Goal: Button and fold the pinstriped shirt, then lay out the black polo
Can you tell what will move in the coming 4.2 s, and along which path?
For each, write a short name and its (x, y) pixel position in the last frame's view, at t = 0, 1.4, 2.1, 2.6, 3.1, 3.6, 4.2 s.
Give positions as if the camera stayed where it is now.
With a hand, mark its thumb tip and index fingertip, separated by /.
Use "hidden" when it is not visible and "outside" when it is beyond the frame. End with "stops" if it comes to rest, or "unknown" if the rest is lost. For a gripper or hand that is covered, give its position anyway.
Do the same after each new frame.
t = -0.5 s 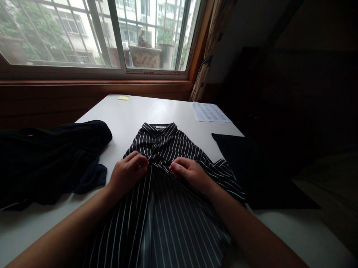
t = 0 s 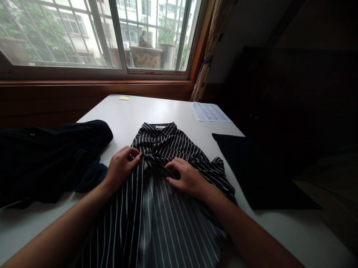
left hand: (142, 155)/(141, 156) (141, 163)/(144, 161) (141, 192)/(147, 190) (144, 192)/(150, 195) (147, 188)/(148, 190) (145, 180)/(147, 179) (144, 191)/(149, 191)
right hand: (168, 178)/(166, 171) (171, 167)/(170, 166) stops

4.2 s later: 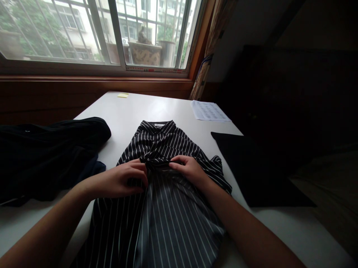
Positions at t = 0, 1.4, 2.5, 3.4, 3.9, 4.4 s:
left hand: (143, 188)/(147, 188) (152, 185)/(158, 185) (155, 183)/(157, 184) (155, 181)/(153, 185) (155, 183)/(154, 185) (156, 183)/(158, 181)
right hand: (170, 165)/(169, 163) (165, 171)/(165, 175) (163, 176)/(162, 180) (164, 170)/(161, 178) (161, 182)/(158, 178) (161, 184)/(157, 178)

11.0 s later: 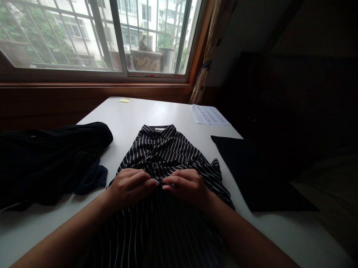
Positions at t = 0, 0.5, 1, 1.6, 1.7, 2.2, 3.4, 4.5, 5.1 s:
left hand: (153, 185)/(155, 184) (156, 181)/(159, 177) (154, 180)/(158, 177) (154, 179)/(156, 177) (153, 179)/(156, 177) (155, 185)/(151, 187) (158, 183)/(162, 178) (157, 180)/(158, 179) (150, 169)/(151, 170)
right hand: (164, 190)/(165, 183) (165, 187)/(163, 184) (165, 185)/(164, 183) (168, 181)/(166, 182) (169, 180)/(167, 184) (161, 188)/(159, 182) (164, 183)/(164, 181) (163, 182)/(162, 181) (169, 173)/(169, 175)

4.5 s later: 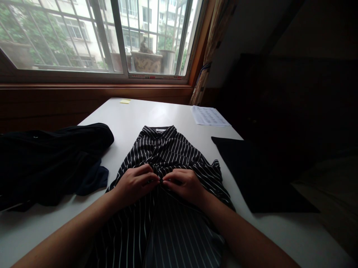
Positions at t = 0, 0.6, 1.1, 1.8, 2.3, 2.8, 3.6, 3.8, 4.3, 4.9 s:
left hand: (158, 181)/(159, 180) (151, 170)/(152, 171) (145, 161)/(145, 162) (147, 163)/(146, 165) (153, 187)/(150, 190) (141, 192)/(147, 190) (148, 188)/(144, 193) (149, 187)/(149, 190) (152, 187)/(159, 185) (158, 190)/(163, 188)
right hand: (164, 184)/(163, 182) (170, 174)/(170, 176) (169, 181)/(171, 176) (174, 184)/(169, 178) (168, 179)/(169, 179) (170, 186)/(168, 181) (171, 175)/(171, 179) (171, 173)/(171, 178) (176, 164)/(174, 170) (168, 171)/(168, 175)

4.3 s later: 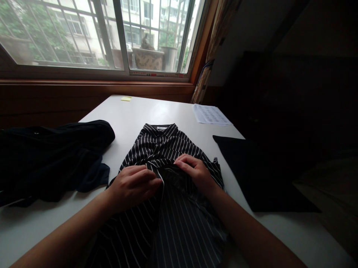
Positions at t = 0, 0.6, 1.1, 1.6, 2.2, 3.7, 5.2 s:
left hand: (154, 184)/(161, 182) (160, 188)/(165, 186) (162, 181)/(164, 181) (157, 172)/(159, 173) (159, 176)/(160, 176) (159, 178)/(161, 180) (161, 183)/(165, 183)
right hand: (178, 162)/(176, 168) (171, 169)/(170, 173) (170, 169)/(171, 175) (172, 172)/(171, 171) (171, 174)/(169, 164) (167, 180)/(166, 178) (167, 177)/(167, 177)

